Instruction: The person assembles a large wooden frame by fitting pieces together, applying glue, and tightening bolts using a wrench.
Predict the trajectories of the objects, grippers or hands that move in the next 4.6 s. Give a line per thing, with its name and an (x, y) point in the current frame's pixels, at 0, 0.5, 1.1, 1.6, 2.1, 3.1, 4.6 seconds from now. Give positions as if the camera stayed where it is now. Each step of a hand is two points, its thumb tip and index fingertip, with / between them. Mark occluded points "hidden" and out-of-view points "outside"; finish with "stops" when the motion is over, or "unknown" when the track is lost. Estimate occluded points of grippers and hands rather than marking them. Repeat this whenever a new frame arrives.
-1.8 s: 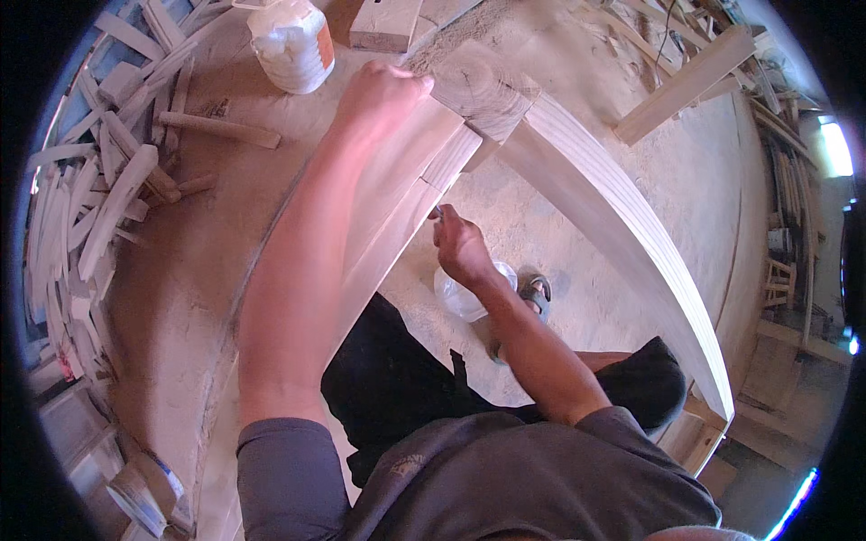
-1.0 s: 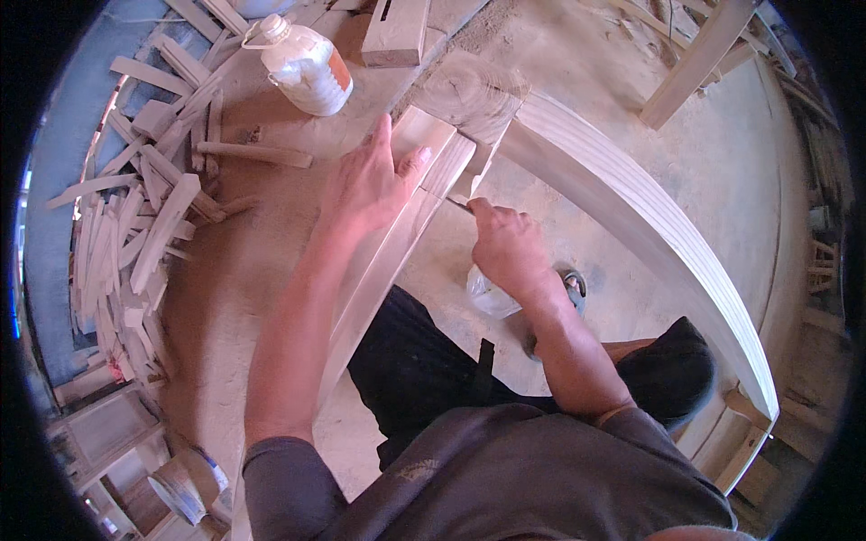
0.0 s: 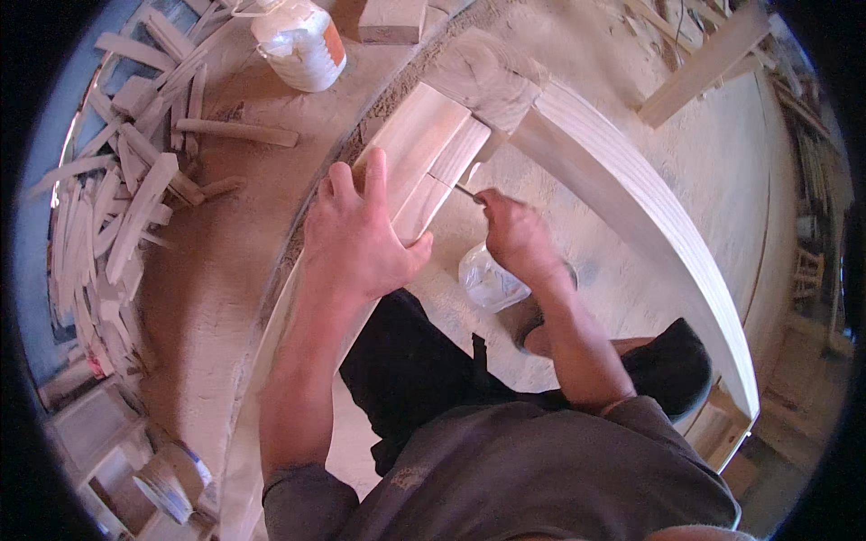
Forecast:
metal wrench: (474, 196) (479, 193) (481, 198) (482, 200) (452, 215) hidden (446, 201)
left hand: (413, 236)/(372, 150) (423, 229)/(384, 144) (427, 229)/(389, 141) (416, 232)/(376, 151) (417, 230)/(377, 150) (440, 214)/(456, 186) (495, 241)/(469, 196)
right hand: (492, 212)/(484, 197) (486, 202)/(486, 197) (468, 207)/(462, 200) (501, 221)/(488, 200) (460, 230)/(463, 240) (462, 233)/(444, 222) (457, 238)/(459, 228)

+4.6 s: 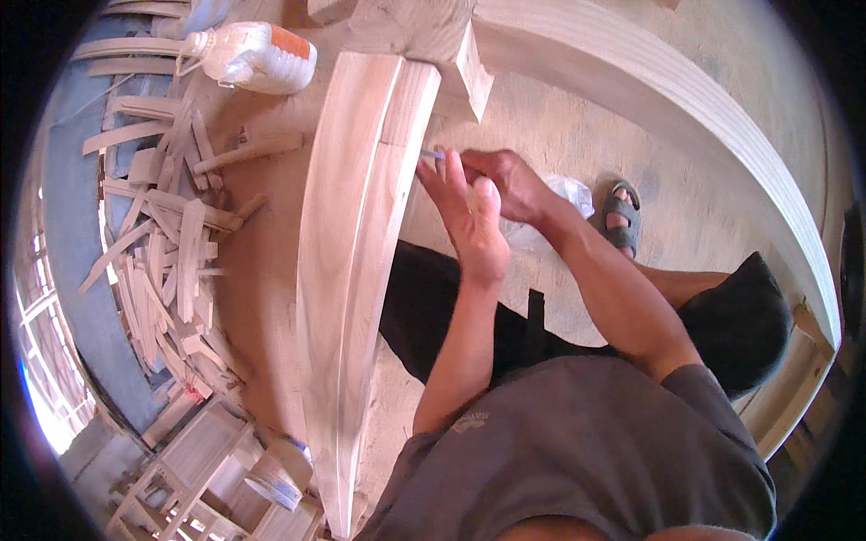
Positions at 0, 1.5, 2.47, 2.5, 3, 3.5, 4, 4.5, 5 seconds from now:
metal wrench: (437, 156) (441, 148) (463, 136) (460, 138) (447, 153) (447, 147) (459, 161) (452, 159) (455, 149)
left hand: (487, 189)/(447, 147) (423, 192)/(441, 144) (473, 165)/(485, 133) (474, 165)/(485, 132) (454, 185)/(469, 148) (468, 189)/(471, 143) (363, 112)/(302, 82) (393, 96)/(323, 45) (396, 86)/(327, 27)
right hand: (461, 192)/(463, 179) (478, 175)/(477, 162) (483, 160)/(473, 156) (486, 155)/(474, 152) (478, 181)/(476, 163) (477, 186)/(480, 160) (470, 174)/(466, 159) (459, 172)/(459, 165) (457, 172)/(460, 173)

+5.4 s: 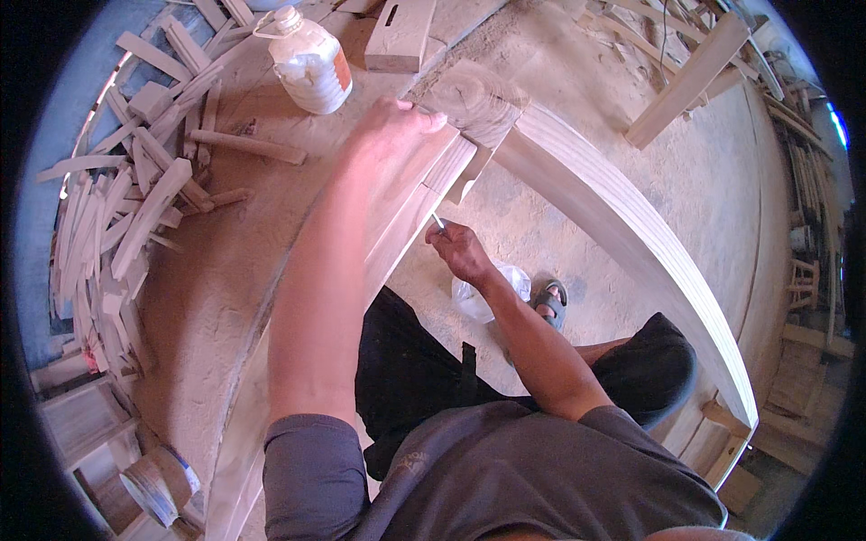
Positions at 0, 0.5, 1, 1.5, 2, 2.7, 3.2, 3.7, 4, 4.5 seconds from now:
metal wrench: (440, 223) (435, 221) (451, 274) (451, 274) (451, 274) (451, 274) (466, 278) (448, 277) (447, 279) (448, 241)
left hand: (441, 115)/(411, 117) (422, 98)/(404, 118) (379, 251)/(332, 190) (360, 262)/(319, 210) (393, 205)/(360, 158) (398, 66)/(355, 19) (417, 105)/(395, 60) (370, 47)/outside (437, 96)/(415, 48) (436, 176)/(425, 119)
right hand: (432, 238)/(432, 242) (423, 230)/(420, 226) (489, 226)/(491, 209) (432, 218)/(435, 163) (444, 208)/(452, 187) (455, 257)/(454, 259) (438, 273)/(433, 266) (445, 289)/(445, 283) (441, 289)/(445, 290) (433, 237)/(429, 247)

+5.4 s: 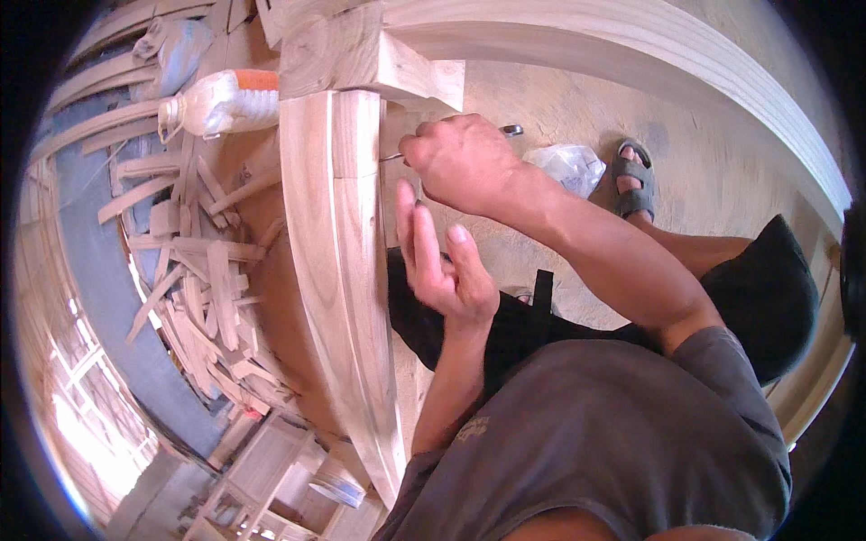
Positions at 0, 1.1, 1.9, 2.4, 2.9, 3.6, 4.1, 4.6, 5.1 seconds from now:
metal wrench: (440, 146) (405, 156) (432, 144) (412, 161) (439, 146) (411, 157) (435, 166) (430, 165) (411, 156)
left hand: (454, 233)/(418, 194) (391, 201)/(398, 146) (420, 173)/(408, 129) (413, 186)/(409, 140) (428, 185)/(396, 150) (412, 194)/(403, 146) (409, 199)/(423, 153) (424, 193)/(411, 155) (427, 188)/(424, 140)
right hand: (433, 168)/(430, 159) (449, 176)/(439, 157) (444, 167)/(447, 152) (448, 184)/(449, 164) (462, 155)/(433, 144) (451, 179)/(419, 155) (450, 189)/(436, 164) (447, 181)/(422, 166) (444, 187)/(440, 168)

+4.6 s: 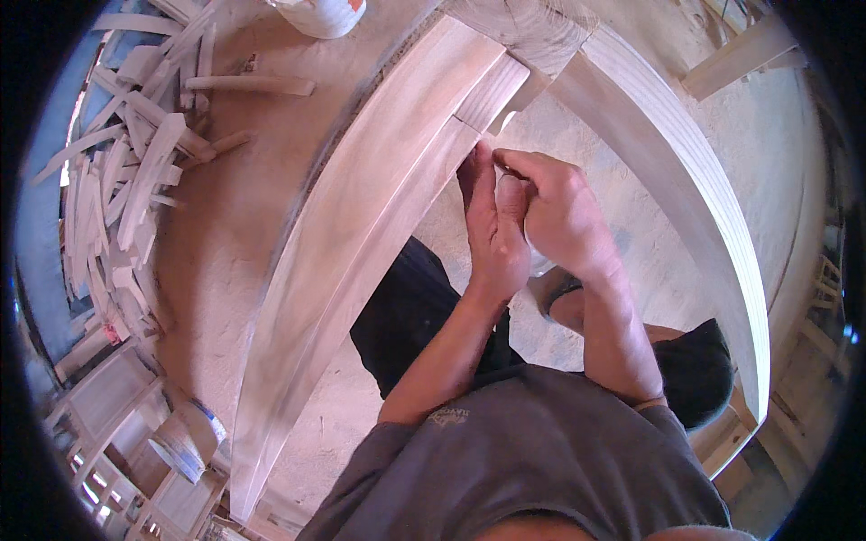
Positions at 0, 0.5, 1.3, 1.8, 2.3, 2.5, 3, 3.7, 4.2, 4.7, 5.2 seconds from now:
metal wrench: (503, 166) (492, 149) (499, 147) (500, 148) (505, 152) (490, 151) (511, 149) (497, 152) (493, 152) (504, 148) (510, 156)
left hand: (499, 187)/(484, 147) (520, 185)/(514, 144) (524, 193)/(529, 152) (533, 189)/(534, 157) (551, 193)/(541, 159) (543, 196)/(527, 154) (579, 197)/(538, 147) (568, 208)/(528, 152) (571, 205)/(525, 153) (583, 201)/(538, 151) (570, 203)/(527, 149)
right hand: (518, 189)/(499, 163) (514, 192)/(517, 175) (511, 189)/(510, 159) (505, 190)/(505, 153) (502, 189)/(505, 157) (502, 198)/(507, 161) (514, 186)/(520, 166) (514, 191)/(526, 183) (505, 194)/(519, 190) (521, 187)/(539, 183) (514, 187)/(524, 182)

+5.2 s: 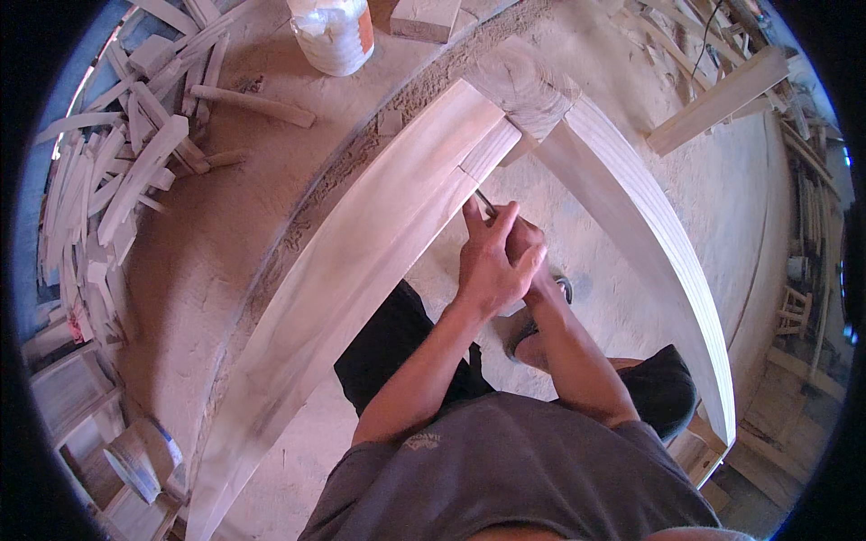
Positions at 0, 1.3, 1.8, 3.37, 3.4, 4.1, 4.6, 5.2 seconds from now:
metal wrench: (487, 204) (478, 204) (493, 206) (451, 264) (466, 261) (491, 260) (569, 32) (540, 49)
left hand: (538, 246)/(503, 198) (530, 254)/(505, 209) (548, 256)/(517, 207) (434, 180)/(419, 114) (426, 193)/(408, 122) (333, 335)/(279, 285) (347, 324)/(297, 282) (356, 302)/(326, 252)
right hand: (489, 231)/(497, 227) (487, 237)/(496, 226) (496, 236)/(502, 221) (472, 284)/(472, 284) (476, 282)/(476, 283) (486, 279)/(486, 283) (564, 55)/(562, 68) (546, 70)/(546, 76)

